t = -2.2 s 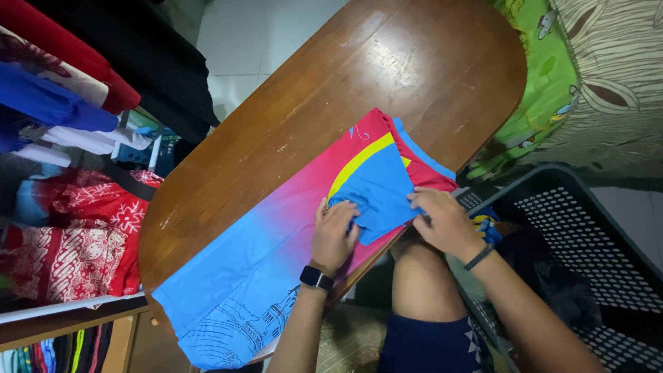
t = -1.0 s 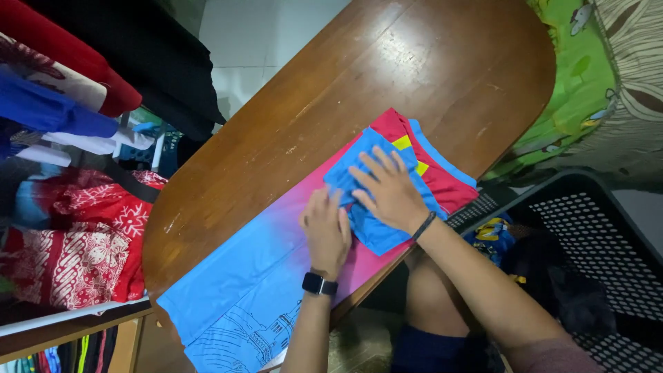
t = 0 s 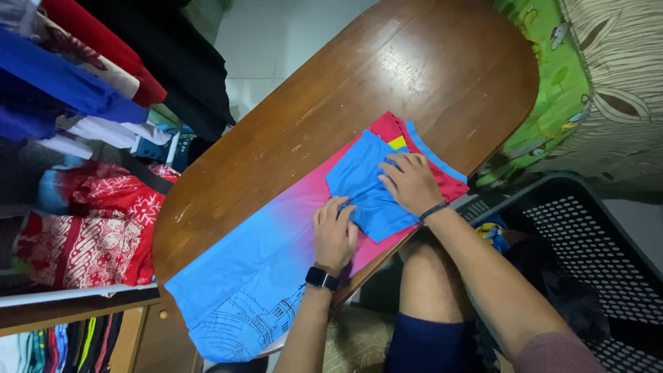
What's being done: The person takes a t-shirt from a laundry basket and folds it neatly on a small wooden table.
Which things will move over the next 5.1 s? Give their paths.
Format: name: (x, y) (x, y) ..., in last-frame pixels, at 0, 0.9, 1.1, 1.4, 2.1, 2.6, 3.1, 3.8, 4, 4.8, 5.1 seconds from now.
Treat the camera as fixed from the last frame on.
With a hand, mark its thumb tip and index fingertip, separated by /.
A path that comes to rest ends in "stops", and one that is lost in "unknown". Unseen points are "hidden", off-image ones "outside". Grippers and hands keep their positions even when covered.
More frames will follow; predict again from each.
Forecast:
pink and blue t-shirt: (306, 236) (306, 234) (306, 230) (309, 225) (329, 164) (336, 156) (332, 167) (332, 195) (334, 202) (337, 208) (340, 218)
left hand: (350, 219)/(355, 208) (355, 212)/(358, 200) (356, 212)/(359, 202) (357, 206)/(362, 196) (371, 136)/(358, 120) (320, 171)/(321, 163) (323, 214)/(316, 198) (300, 283)/(293, 259) (316, 309)/(313, 291) (303, 329)/(321, 312) (304, 344)/(311, 332)
right hand: (379, 176)/(380, 167) (404, 153)/(432, 153) (392, 155)/(420, 156) (378, 142)/(396, 142) (339, 70)/(353, 61) (355, 107)/(359, 91) (352, 251)/(356, 213) (370, 276)/(377, 261) (369, 286)/(367, 272) (393, 327)/(387, 324) (402, 350)/(388, 320)

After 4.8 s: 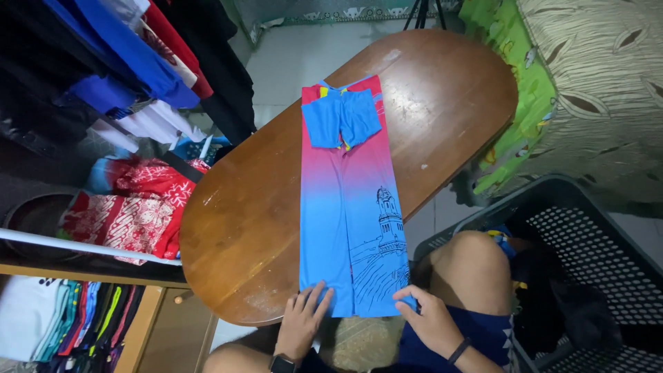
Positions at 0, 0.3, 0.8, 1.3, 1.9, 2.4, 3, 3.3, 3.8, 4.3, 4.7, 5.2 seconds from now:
pink and blue t-shirt: (348, 195) (350, 200) (359, 211) (355, 184) (350, 163) (349, 156) (344, 167) (321, 216) (326, 239) (323, 237) (321, 234) (315, 229)
left hand: (313, 309)/(331, 290) (314, 317)/(320, 305) (330, 311)/(337, 302) (310, 187)/(316, 178) (301, 118)/(293, 111) (303, 130)/(284, 121) (308, 195)/(306, 187) (292, 255)/(289, 246) (263, 216)/(255, 218) (253, 207)/(254, 210) (253, 204)/(249, 203) (312, 232)/(295, 217)
right hand: (398, 301)/(392, 301) (406, 321)/(393, 294) (423, 296)/(418, 290) (383, 178)/(387, 176) (363, 101)/(369, 98) (380, 155)/(384, 136) (369, 191)/(371, 167) (354, 236)/(354, 212) (330, 174)/(339, 159) (325, 164)/(322, 156) (321, 166)/(322, 156) (304, 207)/(305, 183)

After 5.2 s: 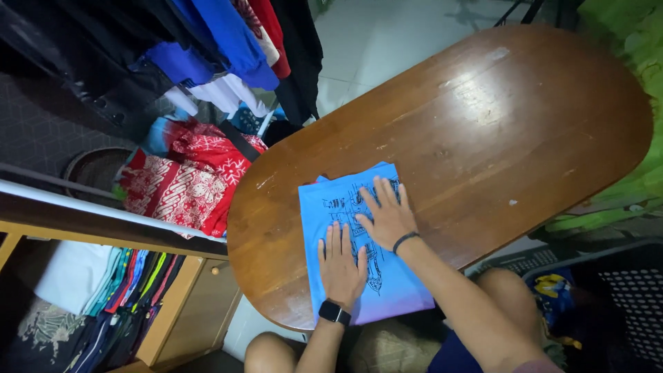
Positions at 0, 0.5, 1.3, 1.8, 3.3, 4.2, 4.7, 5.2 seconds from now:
pink and blue t-shirt: (365, 243) (364, 242) (357, 241) (360, 244) (357, 249) (350, 218) stops
left hand: (363, 248)/(346, 226) (360, 243)/(345, 222) (356, 311)/(347, 274) (380, 317)/(379, 285) (316, 331)/(321, 318) (294, 202)/(295, 204) (339, 218)/(337, 206) (337, 224)/(323, 202)
right hand: (357, 216)/(362, 188) (357, 215)/(360, 188) (385, 308)/(379, 265) (392, 319)/(377, 287) (436, 299)/(419, 288) (391, 174)/(393, 175) (347, 214)/(342, 200) (358, 213)/(364, 186)

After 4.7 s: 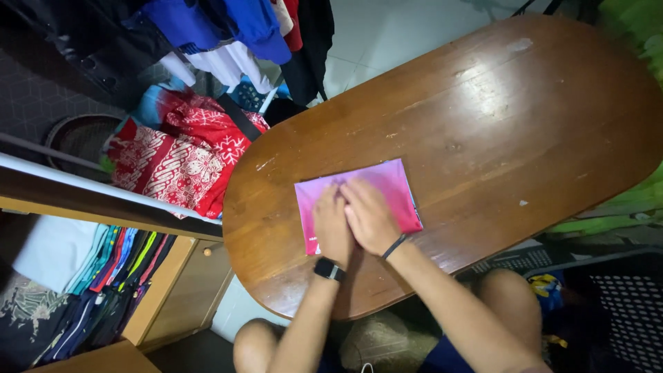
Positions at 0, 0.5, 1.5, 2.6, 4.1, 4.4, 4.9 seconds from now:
pink and blue t-shirt: (356, 204) (354, 206) (360, 208) (355, 207) (353, 264) (364, 246) (520, 149)
left hand: (344, 205)/(342, 193) (341, 212)/(328, 187) (377, 210)/(376, 185) (329, 201)/(323, 178) (346, 300)/(339, 273) (369, 295)/(375, 279) (490, 261)/(490, 226)
right hand: (353, 202)/(349, 187) (364, 202)/(371, 174) (340, 246)/(358, 195) (371, 189)/(385, 160) (389, 226)/(397, 220) (409, 216)/(412, 219) (553, 166)/(561, 170)

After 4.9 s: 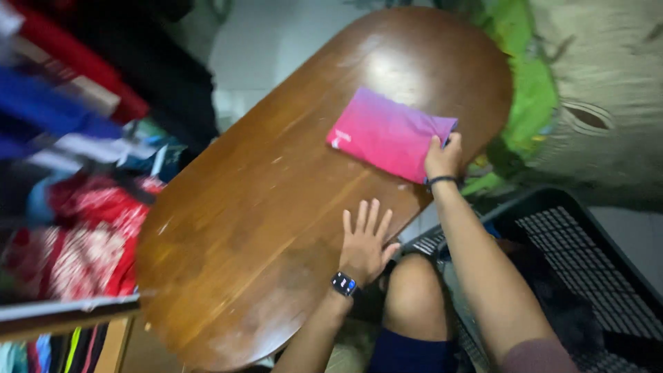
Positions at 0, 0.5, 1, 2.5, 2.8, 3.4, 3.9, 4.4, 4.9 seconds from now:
pink and blue t-shirt: (392, 135) (425, 113) stops
light green garment: hidden (483, 271) (482, 286) (502, 271) (477, 257) outside (230, 356) (228, 341) outside
left hand: (398, 246)/(390, 213) (394, 236)/(390, 202) (395, 232)/(391, 200) (396, 229)/(390, 200) (412, 280)/(421, 257) (216, 357)/(223, 326) (223, 349)/(243, 323) (275, 366)/(258, 328) outside/(103, 359)
right hand: (436, 137)/(445, 139) (498, 204)/(505, 201) (456, 280)/(460, 270) (489, 276)/(491, 280) (457, 294)/(451, 293) (328, 303)/(328, 307) outside/(253, 341) (270, 341)/(267, 331) (347, 246)/(354, 242)

